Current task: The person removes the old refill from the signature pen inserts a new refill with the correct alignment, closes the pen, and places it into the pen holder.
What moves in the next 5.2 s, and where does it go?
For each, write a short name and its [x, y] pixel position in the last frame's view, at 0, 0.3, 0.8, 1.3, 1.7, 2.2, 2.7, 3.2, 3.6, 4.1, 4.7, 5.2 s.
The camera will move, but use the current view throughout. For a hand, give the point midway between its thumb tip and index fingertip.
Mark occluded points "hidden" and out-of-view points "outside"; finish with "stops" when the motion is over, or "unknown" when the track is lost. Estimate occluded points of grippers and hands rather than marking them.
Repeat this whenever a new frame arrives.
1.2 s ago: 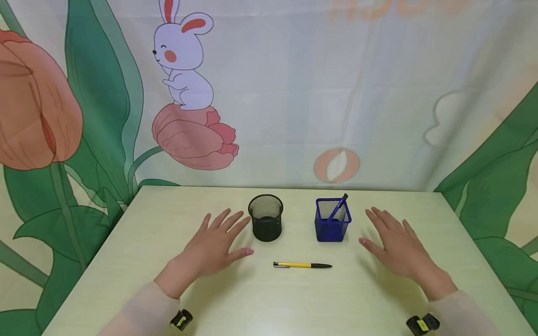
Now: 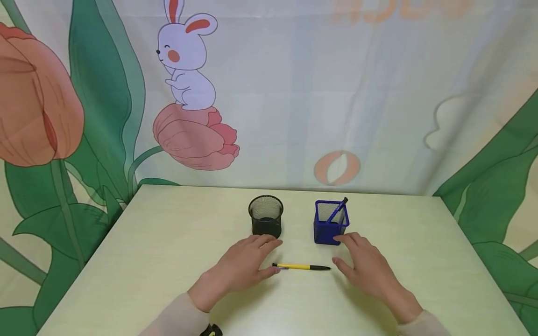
yellow and black pen: [302, 267] [302, 267] [302, 267] [301, 267] [302, 267] [301, 266] [301, 260] [299, 252] [300, 248] stops
right hand: [321, 239] [315, 246] [310, 257] [308, 259] [307, 258] [307, 257] [307, 251] [306, 244] stops

